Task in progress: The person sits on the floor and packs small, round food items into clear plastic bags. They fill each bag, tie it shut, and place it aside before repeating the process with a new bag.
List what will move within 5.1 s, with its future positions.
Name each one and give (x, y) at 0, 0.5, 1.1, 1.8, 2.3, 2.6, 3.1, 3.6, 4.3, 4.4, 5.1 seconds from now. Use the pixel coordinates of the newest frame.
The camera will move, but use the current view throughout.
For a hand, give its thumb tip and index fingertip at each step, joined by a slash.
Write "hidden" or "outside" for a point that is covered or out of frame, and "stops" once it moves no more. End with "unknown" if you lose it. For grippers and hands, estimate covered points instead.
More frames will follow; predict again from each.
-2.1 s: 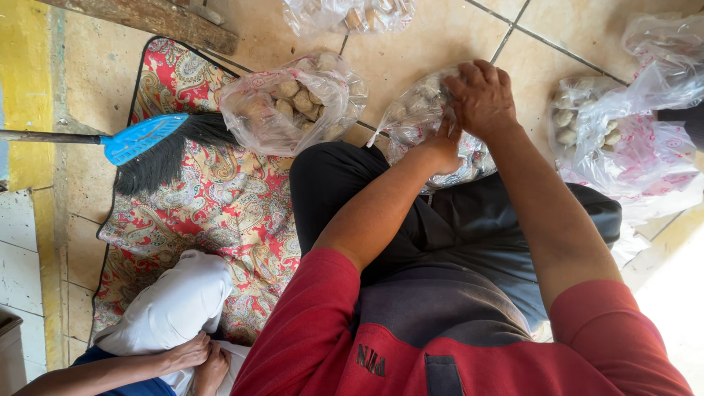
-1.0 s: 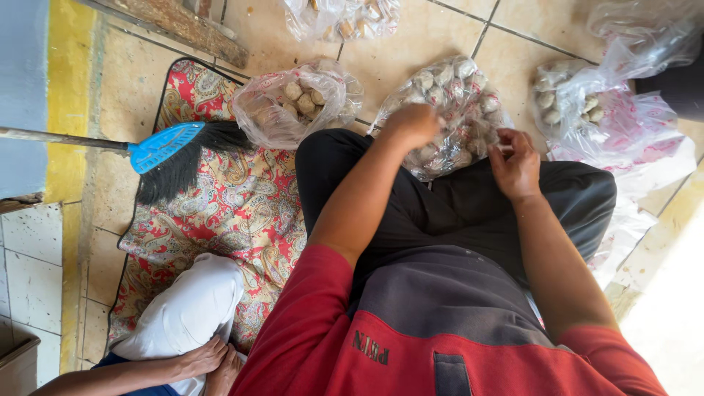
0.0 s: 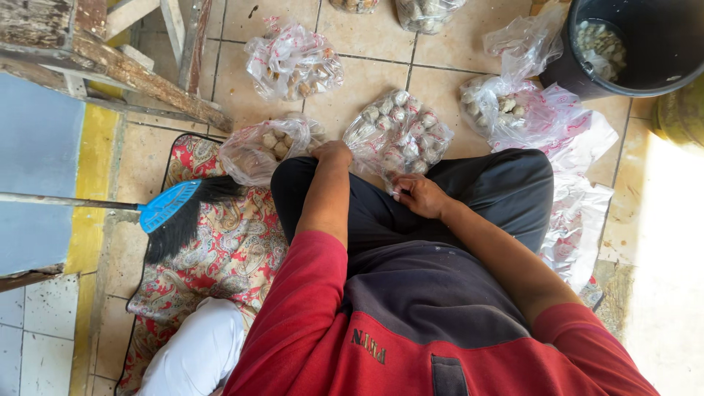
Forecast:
clear plastic bag full of round food balls: (398, 134) (402, 130) (407, 152) (378, 156) (392, 158) (397, 157) (394, 151) (395, 152) (397, 162) stops
left hand: (344, 152)/(335, 147) (354, 128)/(354, 133) (371, 119)/(377, 126) (434, 198)/(440, 188) (446, 217)/(452, 206) (450, 220)/(455, 212) (387, 141)/(399, 145) (381, 131)/(395, 142) (385, 153)/(392, 134) (392, 166)/(392, 132) (398, 146)/(394, 139)
right hand: (395, 197)/(397, 193) (416, 157)/(418, 159) (441, 130)/(443, 131) (386, 171)/(382, 158) (371, 138)/(374, 136) (380, 134)/(392, 135) (406, 140)/(400, 144) (392, 182)/(390, 174) (396, 172)/(397, 165) (397, 174)/(396, 169) (402, 159)/(400, 160)

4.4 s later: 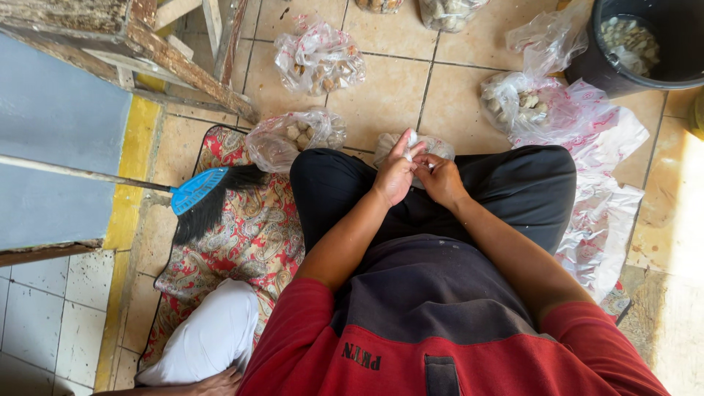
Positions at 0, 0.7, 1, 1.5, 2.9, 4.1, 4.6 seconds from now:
left hand: (411, 160)/(413, 128) (417, 141)/(414, 134) (397, 126)/(394, 125) (390, 141)/(389, 109) (411, 164)/(417, 142) (384, 127)/(394, 137) (380, 126)/(382, 137)
right hand: (415, 169)/(415, 164) (421, 154)/(419, 156) (429, 147)/(432, 149) (428, 154)/(425, 150) (425, 163)/(425, 159) (426, 159)/(428, 155) (430, 155)/(432, 154)

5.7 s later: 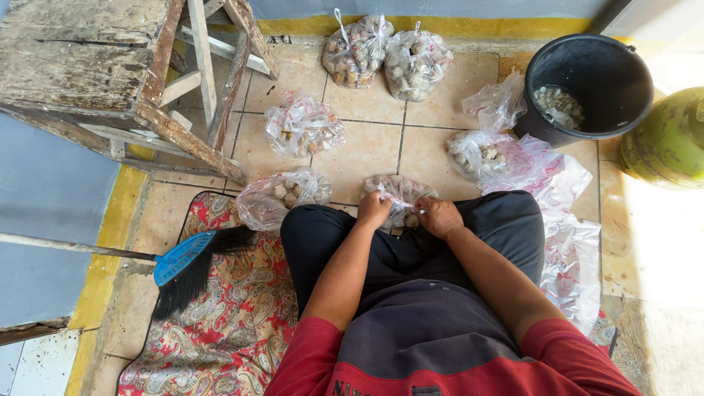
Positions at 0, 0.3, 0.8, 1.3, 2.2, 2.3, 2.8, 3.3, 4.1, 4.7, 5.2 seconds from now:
clear plastic bag full of round food balls: (399, 200) (399, 199) (401, 202) (396, 187) (403, 194) (403, 195) (403, 191) (397, 193) (401, 196) (400, 195) (424, 166)
left hand: (395, 194)/(388, 193) (403, 204)/(406, 197) (395, 186)/(393, 185) (409, 181)/(413, 188) (399, 177)/(408, 184) (403, 180)/(411, 187) (380, 171)/(392, 183) (388, 174)/(398, 171) (406, 199)/(408, 187) (409, 200)/(414, 187) (378, 178)/(380, 179)
right hand: (414, 209)/(417, 205) (412, 211)/(416, 207) (418, 182)/(416, 186) (403, 163)/(401, 172) (410, 190)/(403, 182) (409, 196)/(402, 188) (408, 197)/(406, 201) (409, 191)/(410, 188) (415, 200)/(413, 203) (408, 214)/(412, 190) (437, 138)/(440, 137)

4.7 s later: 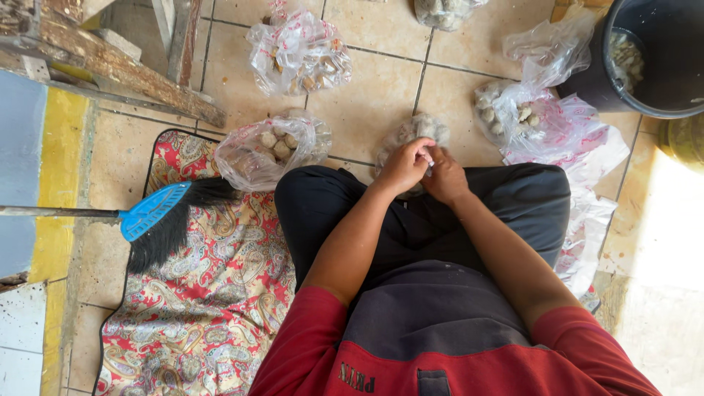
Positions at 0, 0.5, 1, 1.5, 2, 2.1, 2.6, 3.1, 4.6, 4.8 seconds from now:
clear plastic bag full of round food balls: (414, 148) (448, 117) outside (538, 1) hidden hidden hidden hidden hidden hidden
red-printed clear plastic bag of small food balls: (510, 113) (510, 113) (510, 113) (510, 113) (510, 113) (510, 113) (504, 116) (446, 129) (400, 127) (397, 125)
left hand: (423, 156)/(431, 141) (388, 124)/(390, 124) (402, 140)/(406, 143) (402, 137)/(405, 142) (364, 146)/(361, 130) (330, 153)/(325, 135) (275, 165)/(266, 153) (299, 155)/(287, 134) (313, 135)/(314, 129) (326, 130)/(330, 109)
right hand: (418, 171)/(427, 142) (470, 82)/(474, 79) outside (506, 160)/(506, 154) (542, 174)/(514, 163) (557, 170)/(538, 161) (564, 114)/(594, 112) (427, 159)/(436, 147) (425, 163)/(431, 150) (408, 159)/(422, 123)

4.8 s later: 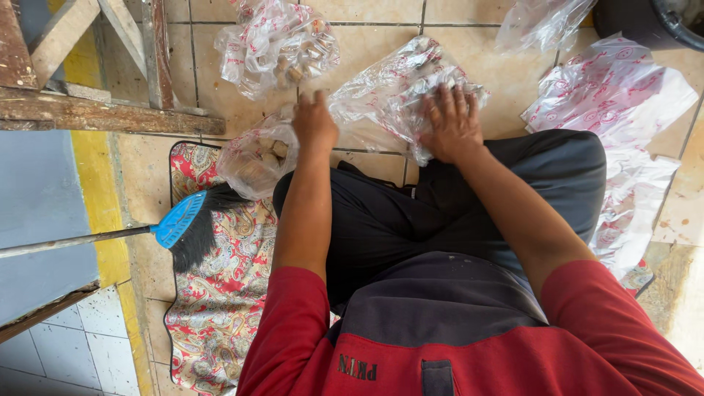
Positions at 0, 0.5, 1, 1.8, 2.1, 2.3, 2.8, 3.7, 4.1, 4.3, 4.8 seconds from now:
red-printed clear plastic bag of small food balls: (404, 95) (399, 102) (404, 103) (408, 101) (406, 101) (407, 102) (405, 107) (412, 111) (417, 110) (420, 113) (427, 115)
left hand: (324, 116)/(326, 93) (392, 174)/(404, 152) (395, 182)/(392, 162) (442, 179)/(445, 164) (444, 178)/(447, 161) (444, 173)/(447, 155) (442, 162)/(437, 147) (429, 156)/(426, 123) (432, 132)/(427, 98) (427, 137)/(428, 102) (437, 139)/(435, 107)
right hand: (415, 136)/(428, 92) (423, 125)/(453, 87) (448, 111)/(471, 77) (469, 124)/(471, 109) (451, 129)/(460, 105) (451, 127)/(455, 107) (438, 138)/(435, 124) (435, 139)/(433, 128) (438, 139)/(436, 129) (441, 141)/(437, 127) (477, 109)/(482, 87)

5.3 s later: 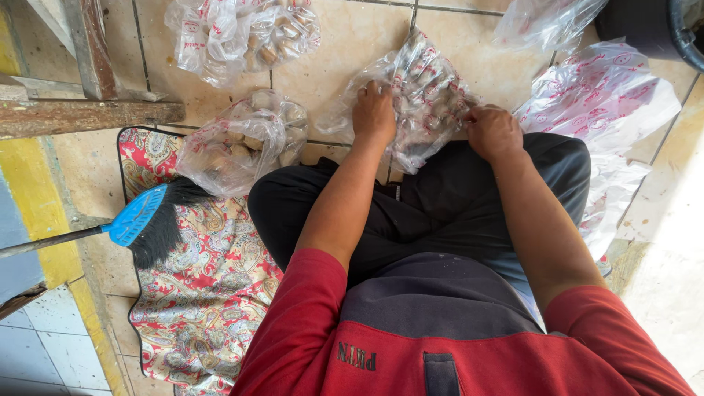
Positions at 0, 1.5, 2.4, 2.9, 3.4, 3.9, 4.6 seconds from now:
red-printed clear plastic bag of small food balls: (412, 101) (426, 106) (427, 113) (441, 111) (416, 115) (410, 111) (418, 115)
left hand: (388, 112)/(390, 91) (391, 70)/(387, 51) (396, 71)/(392, 44) (392, 119)/(407, 84) (366, 119)/(376, 77) (389, 162)/(389, 152) (378, 109)/(384, 90)
right hand: (468, 123)/(469, 117) (472, 101)/(468, 76) (403, 167)/(402, 150) (465, 138)/(470, 118) (426, 164)/(434, 159) (405, 148)/(397, 126) (414, 148)/(408, 126)

